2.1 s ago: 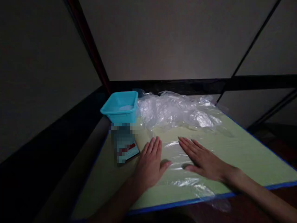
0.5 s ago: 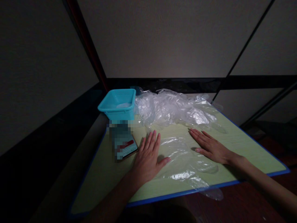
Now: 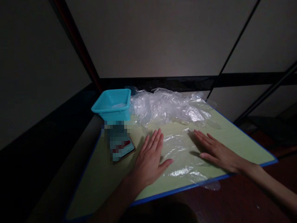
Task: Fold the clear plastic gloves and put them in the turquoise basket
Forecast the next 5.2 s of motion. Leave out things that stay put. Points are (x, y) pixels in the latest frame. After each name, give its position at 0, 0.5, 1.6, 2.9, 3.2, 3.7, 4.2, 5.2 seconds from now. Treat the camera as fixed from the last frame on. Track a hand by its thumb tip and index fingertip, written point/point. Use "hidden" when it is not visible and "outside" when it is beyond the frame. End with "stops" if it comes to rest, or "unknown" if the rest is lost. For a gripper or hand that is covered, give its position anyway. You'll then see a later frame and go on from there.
clear plastic glove: (181, 158) (180, 156) (179, 156) (172, 154) (170, 152) stops
left hand: (169, 157)/(161, 135) (177, 182)/(170, 150) (175, 175)/(168, 149) (178, 196)/(181, 158) (175, 190)/(178, 156) (175, 192)/(184, 163) (171, 182)/(181, 165) (159, 196)/(162, 163)
right hand: (199, 153)/(195, 132) (198, 162)/(194, 139) (198, 159)/(193, 138) (211, 178)/(196, 171) (188, 151)/(182, 150) (193, 179)/(179, 159) (195, 194)/(183, 158) (173, 156)/(169, 137)

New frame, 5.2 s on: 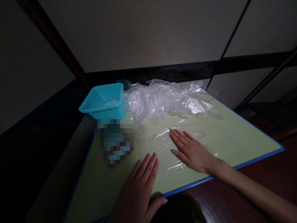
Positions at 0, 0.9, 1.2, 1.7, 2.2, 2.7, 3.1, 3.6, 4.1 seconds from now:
clear plastic glove: (170, 151) (167, 155) (172, 165) (179, 171) (185, 167) (184, 166) (181, 163) (181, 164) (178, 168)
left hand: (162, 195)/(163, 162) (163, 201)/(165, 172) (191, 206)/(195, 192) (179, 182)/(179, 162) (154, 141)/(169, 151) (163, 137)/(178, 152) (173, 210)/(173, 161) (174, 198)/(182, 177) (165, 192)/(171, 175)
right hand: (174, 153)/(169, 134) (180, 138)/(173, 127) (167, 143)/(160, 133) (178, 132)/(166, 129) (190, 132)/(179, 140) (180, 137)/(179, 146) (222, 194)/(192, 157) (208, 183)/(201, 184) (210, 194)/(199, 194)

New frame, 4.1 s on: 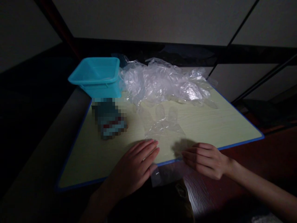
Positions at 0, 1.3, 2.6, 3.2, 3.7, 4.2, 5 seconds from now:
clear plastic glove: (168, 146) (167, 144) (168, 140) (169, 138) (167, 126) (161, 119) (161, 119)
left hand: (154, 163)/(161, 151) (150, 152)/(160, 142) (148, 143)/(161, 136) (151, 140)/(161, 134) (150, 130)/(157, 129) (151, 124)/(152, 116) (144, 131)/(134, 116)
right hand: (192, 166)/(183, 166) (189, 141)/(176, 139) (183, 135)/(174, 134) (183, 134)/(174, 133) (181, 130)/(175, 132) (176, 123)/(173, 123) (180, 121)/(182, 110)

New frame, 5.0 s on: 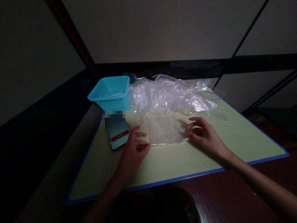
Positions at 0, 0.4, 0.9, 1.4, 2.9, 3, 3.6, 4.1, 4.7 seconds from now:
left hand: (150, 144)/(141, 128) (151, 145)/(145, 128) (149, 150)/(146, 130) (174, 161)/(168, 138) (182, 178)/(170, 141) (182, 178)/(170, 142) (175, 170)/(166, 138) (166, 159)/(160, 135) (157, 151)/(161, 151)
right hand: (188, 134)/(189, 122) (188, 137)/(189, 124) (189, 142)/(187, 126) (176, 159)/(171, 132) (171, 168)/(165, 141) (172, 168)/(166, 141) (188, 157)/(182, 138) (189, 148)/(182, 143) (192, 145)/(187, 144)

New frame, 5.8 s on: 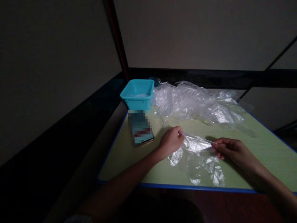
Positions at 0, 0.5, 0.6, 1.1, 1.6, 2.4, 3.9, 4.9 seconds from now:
clear plastic glove: (199, 155) (196, 151) (196, 150) (189, 153) (184, 145) (193, 154) (187, 153) (184, 153)
left hand: (181, 136)/(181, 138) (181, 130)/(180, 123) (181, 131)/(181, 122) (183, 135)/(188, 131) (212, 177)/(206, 172) (190, 155)/(194, 148) (166, 151)/(170, 137) (166, 151)/(170, 138)
right hand: (212, 144)/(212, 150) (213, 143)/(214, 148) (215, 142)/(215, 145) (207, 158)/(207, 143) (205, 139)/(202, 137) (201, 141)/(195, 133) (201, 167)/(192, 133) unknown

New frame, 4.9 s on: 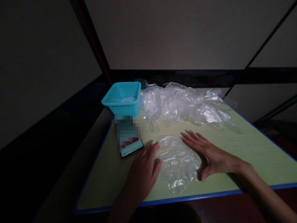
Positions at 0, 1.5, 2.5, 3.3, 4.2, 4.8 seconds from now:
left hand: (159, 161)/(162, 146) (203, 165)/(187, 141) (184, 171)/(166, 143) (177, 173)/(163, 144) (175, 168)/(164, 141) (156, 155)/(156, 143)

